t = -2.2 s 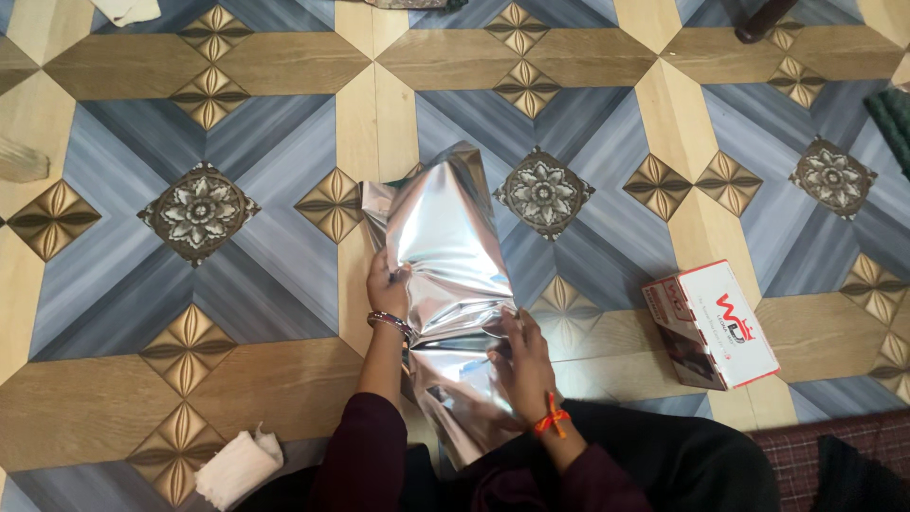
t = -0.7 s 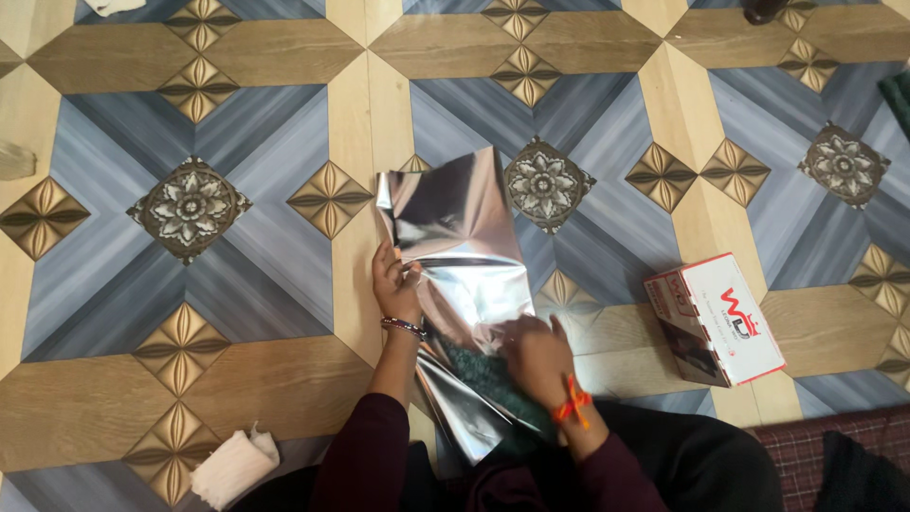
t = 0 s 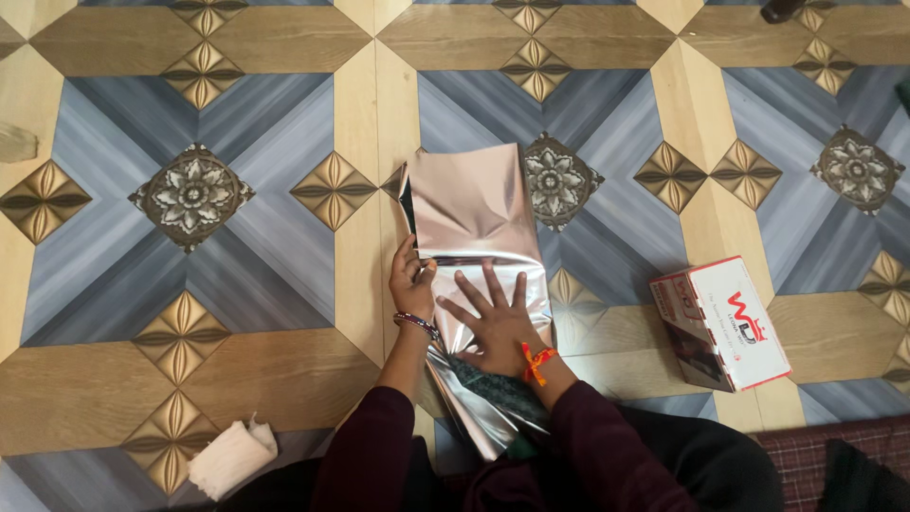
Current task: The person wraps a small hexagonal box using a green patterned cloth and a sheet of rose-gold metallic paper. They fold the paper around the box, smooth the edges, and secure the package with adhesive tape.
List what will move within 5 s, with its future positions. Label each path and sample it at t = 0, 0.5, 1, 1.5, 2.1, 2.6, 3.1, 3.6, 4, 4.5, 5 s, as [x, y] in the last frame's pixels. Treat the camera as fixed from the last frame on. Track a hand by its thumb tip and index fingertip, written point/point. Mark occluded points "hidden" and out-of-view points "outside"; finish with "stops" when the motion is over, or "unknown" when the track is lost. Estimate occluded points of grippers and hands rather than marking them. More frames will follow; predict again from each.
rose-gold metallic wrapping paper with green patterned side: [478, 292] [480, 296] [481, 299] [478, 304] [474, 308] [505, 291] [530, 284] [528, 285] [526, 282] [528, 279] [500, 294]
left hand: [436, 264]/[414, 237] [432, 270]/[402, 265] [439, 312]/[419, 319] [437, 320]/[422, 322] [496, 408]/[480, 349] [495, 339]/[459, 309] [402, 317]/[398, 310] [420, 311]/[389, 317] [400, 326]/[382, 313] [344, 346]/[341, 347] [519, 315]/[494, 266]
right hand: [456, 361]/[443, 294] [446, 362]/[432, 293] [444, 367]/[433, 279] [432, 336]/[422, 280] [434, 348]/[412, 285] [445, 284]/[472, 231] [485, 245]/[531, 211] [489, 246]/[532, 212] [487, 240]/[532, 213] [485, 241]/[532, 214] [473, 257]/[514, 223]

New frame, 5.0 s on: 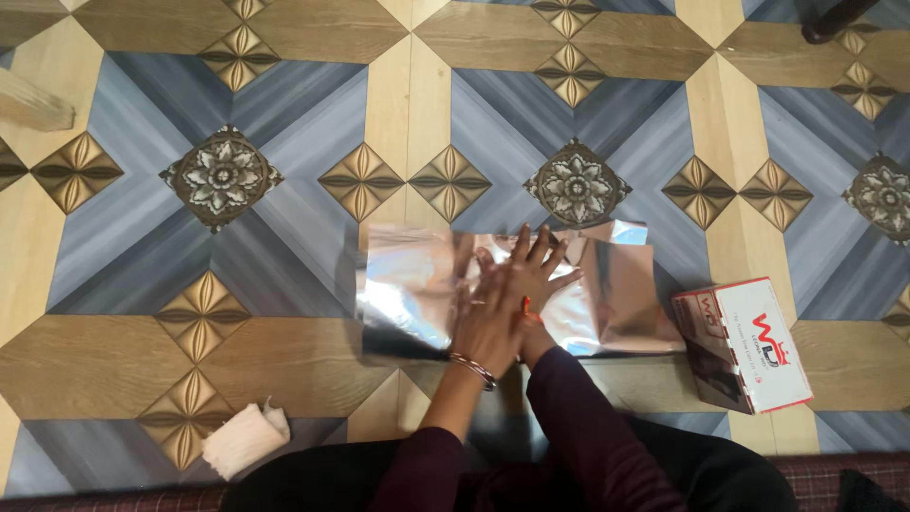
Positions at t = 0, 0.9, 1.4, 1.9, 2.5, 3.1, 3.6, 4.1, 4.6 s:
rose-gold metallic wrapping paper with green patterned side: [512, 292] [466, 306] [464, 307] [462, 310] [460, 306] [467, 304] [462, 303] [467, 308] [469, 331]
left hand: [530, 313]/[509, 263] [496, 299]/[480, 254] [481, 292]/[467, 250] [468, 297]/[460, 250] [418, 280]/[409, 252] [488, 295]/[475, 251] [455, 285]/[443, 248] [462, 288]/[449, 248] [481, 291]/[487, 259]
right hand: [487, 253]/[531, 223] [506, 244]/[510, 232] [556, 283]/[565, 252] [452, 307]/[452, 262] [446, 304]/[452, 257] [463, 301]/[455, 259] [460, 293]/[458, 253] [482, 261]/[483, 242] [501, 286]/[515, 276]

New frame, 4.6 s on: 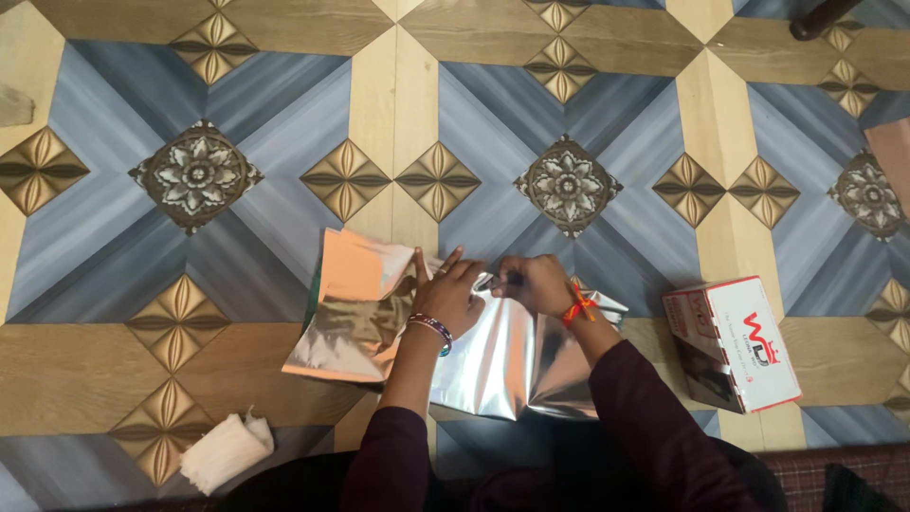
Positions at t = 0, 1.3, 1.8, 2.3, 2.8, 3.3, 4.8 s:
left hand: [474, 298]/[480, 264] [462, 294]/[463, 288] [457, 291]/[458, 288] [459, 290]/[457, 288] [463, 291]/[468, 276] [486, 330]/[469, 280] [451, 314]/[443, 268]
right hand: [494, 293]/[508, 282] [479, 308]/[480, 288] [486, 304]/[486, 297] [481, 294]/[486, 283] [489, 296]/[489, 281] [488, 292]/[485, 262] [440, 335]/[455, 285]

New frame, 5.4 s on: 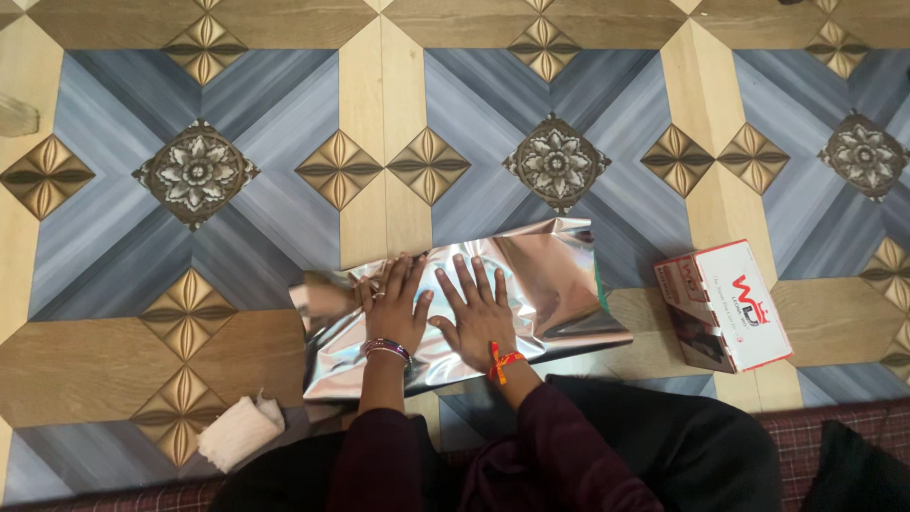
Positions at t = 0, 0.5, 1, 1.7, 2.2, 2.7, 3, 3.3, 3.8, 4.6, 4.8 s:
rose-gold metallic wrapping paper with green patterned side: [458, 313] [454, 310] [458, 315] [443, 315] [453, 316] [460, 305] [467, 261] [469, 267] [456, 286] [452, 276] [460, 289]
left hand: [429, 294]/[420, 259] [477, 306]/[455, 260] [460, 304]/[442, 269] [462, 297]/[440, 263] [469, 304]/[458, 266] [478, 297]/[456, 267] [467, 288]/[423, 277] [449, 288]/[445, 283] [444, 301]/[446, 291] [447, 305]/[432, 314] [460, 310]/[442, 315]
right hand: [431, 318]/[440, 269] [446, 319]/[446, 269] [466, 279]/[458, 255] [451, 258]/[457, 254] [471, 265]/[477, 266] [483, 262]/[490, 258] [483, 282]/[482, 273] [483, 301]/[470, 286] [465, 345]/[457, 324] [468, 363]/[451, 352] [468, 286]/[457, 259]

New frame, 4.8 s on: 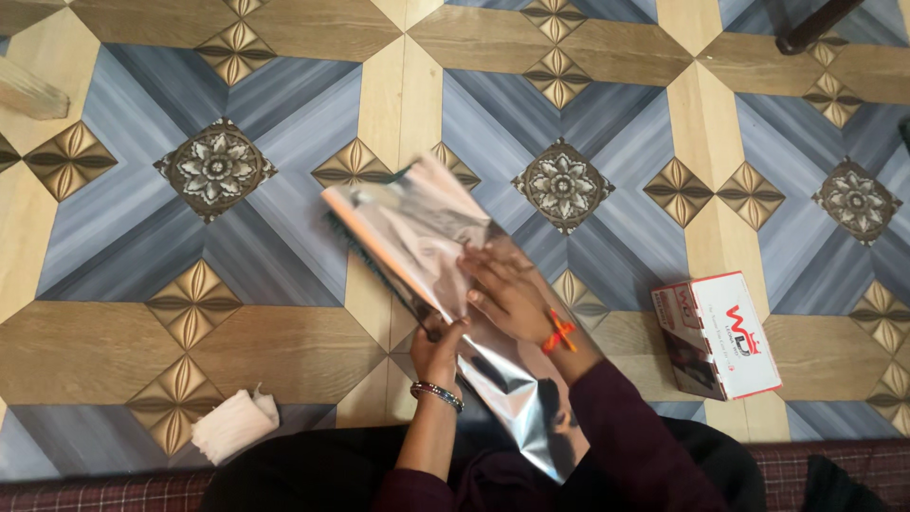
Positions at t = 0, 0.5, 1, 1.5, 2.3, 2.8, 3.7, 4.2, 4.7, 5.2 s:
rose-gold metallic wrapping paper with green patterned side: [466, 302] [491, 303] [490, 295] [488, 290] [462, 231] [470, 252] [469, 275] [470, 278] [473, 277] [483, 277]
left hand: [464, 323]/[447, 326] [460, 313]/[452, 315] [460, 309]/[452, 308] [465, 297]/[442, 276] [500, 290]/[518, 256] [496, 314]/[518, 290] [476, 330]/[482, 311] [490, 344]/[494, 332] [509, 334]/[495, 313] [490, 331]/[485, 300]
right hand: [475, 299]/[466, 272] [548, 273]/[560, 237] [490, 316]/[487, 272] [487, 319]/[485, 266] [579, 287]/[530, 272] [536, 311]/[519, 321] [499, 331]/[482, 284] [501, 328]/[483, 294] [490, 305]/[498, 302] [511, 333]/[502, 316]

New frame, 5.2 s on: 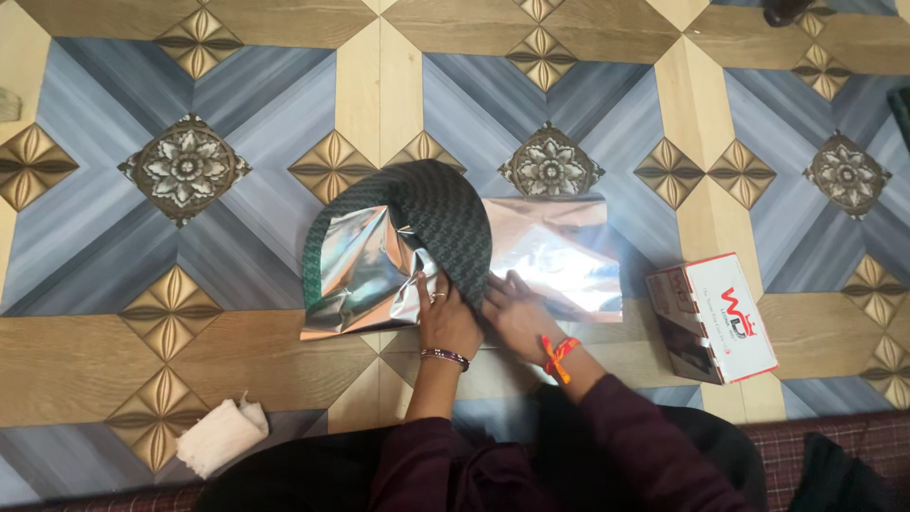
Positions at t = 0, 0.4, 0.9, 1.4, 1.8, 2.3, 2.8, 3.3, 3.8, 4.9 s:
rose-gold metallic wrapping paper with green patterned side: [462, 260] [459, 260] [461, 266] [458, 266] [455, 265] [444, 268] [436, 274] [443, 278] [437, 274] [434, 270]
left hand: [470, 316]/[465, 285] [468, 313]/[469, 282] [463, 297]/[437, 249] [435, 284]/[426, 243] [387, 250]/[366, 232] [339, 286]/[332, 289] [254, 231]/[256, 258] [302, 279]/[279, 266] [446, 333]/[447, 324] [438, 338]/[448, 318]
right hand: [492, 318]/[482, 300] [490, 324]/[471, 305] [490, 323]/[470, 304] [480, 331]/[459, 310] [478, 331]/[452, 305] [477, 331]/[446, 304] [478, 337]/[445, 312] [483, 336]/[452, 316] [481, 334]/[456, 316] [485, 320]/[473, 305]

